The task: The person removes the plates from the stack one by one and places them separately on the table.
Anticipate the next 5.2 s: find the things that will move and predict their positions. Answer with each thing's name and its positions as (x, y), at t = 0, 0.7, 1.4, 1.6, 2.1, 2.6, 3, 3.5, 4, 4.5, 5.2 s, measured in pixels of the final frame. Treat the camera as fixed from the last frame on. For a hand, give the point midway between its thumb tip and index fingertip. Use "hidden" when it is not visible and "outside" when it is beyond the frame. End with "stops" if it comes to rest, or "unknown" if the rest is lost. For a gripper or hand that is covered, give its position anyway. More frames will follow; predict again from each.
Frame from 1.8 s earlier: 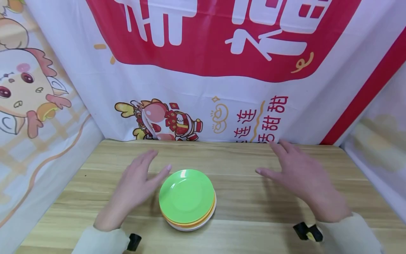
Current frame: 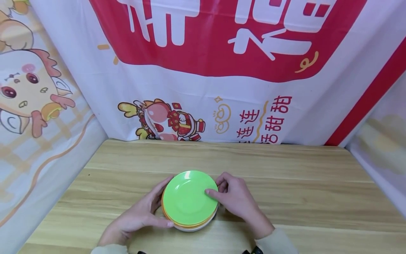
green plate: (191, 198) (190, 197) (192, 197) (192, 197) (192, 197) (192, 195) (192, 195) (192, 195) (194, 195) (196, 194) (211, 179)
right hand: (207, 189) (209, 188) (210, 186) (211, 187) (212, 187) (212, 186) (213, 186) (213, 188) (214, 186) (215, 183) (230, 172)

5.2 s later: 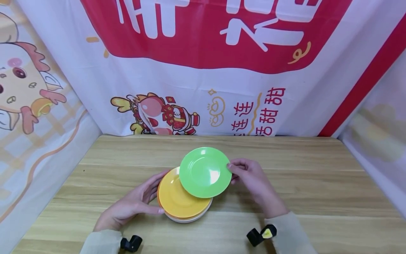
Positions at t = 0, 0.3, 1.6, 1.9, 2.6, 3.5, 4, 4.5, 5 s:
green plate: (206, 172) (218, 162) (264, 151) (272, 151) (294, 153) (313, 160) stops
right hand: (224, 165) (236, 159) (276, 158) (283, 159) (304, 162) (326, 171) (329, 173) (328, 174) (332, 173)

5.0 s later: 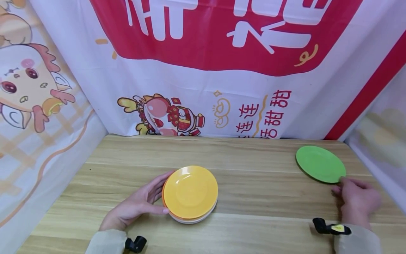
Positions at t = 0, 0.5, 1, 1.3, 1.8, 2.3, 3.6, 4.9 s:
yellow plate: (191, 192) (191, 192) (191, 192) (191, 192) (191, 192) (190, 192) (194, 192) (200, 185)
right hand: (339, 177) (322, 164) (267, 163) (244, 171) (222, 180) (212, 187) (212, 187) (218, 179)

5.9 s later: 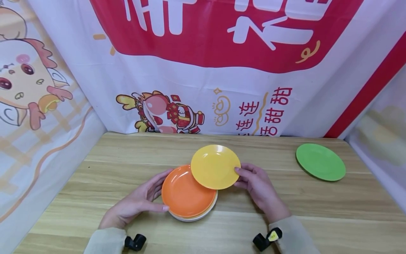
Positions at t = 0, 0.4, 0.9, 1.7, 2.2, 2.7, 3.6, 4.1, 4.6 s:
yellow plate: (216, 167) (229, 159) (240, 153) (256, 151) (261, 152) (265, 154) (269, 156) stops
right hand: (232, 167) (243, 162) (251, 161) (264, 161) (269, 161) (273, 161) (282, 165) stops

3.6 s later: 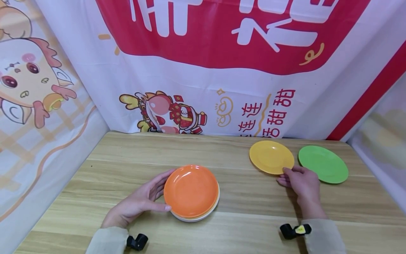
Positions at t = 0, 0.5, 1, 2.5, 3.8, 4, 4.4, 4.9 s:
right hand: (284, 167) (286, 167) (287, 167) (224, 176) (212, 187) stops

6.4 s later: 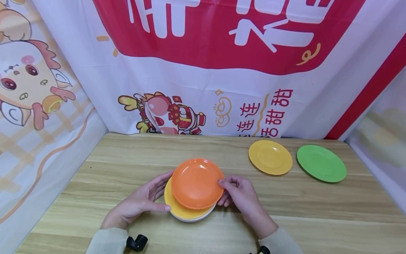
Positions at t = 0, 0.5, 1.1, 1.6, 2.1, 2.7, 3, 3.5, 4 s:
orange plate: (198, 183) (200, 180) (202, 176) (205, 174) (209, 169) (213, 165) (216, 163) (225, 155) (223, 154)
right hand: (215, 182) (217, 180) (219, 178) (221, 177) (223, 175) (225, 174) (228, 171) (235, 164) (233, 163)

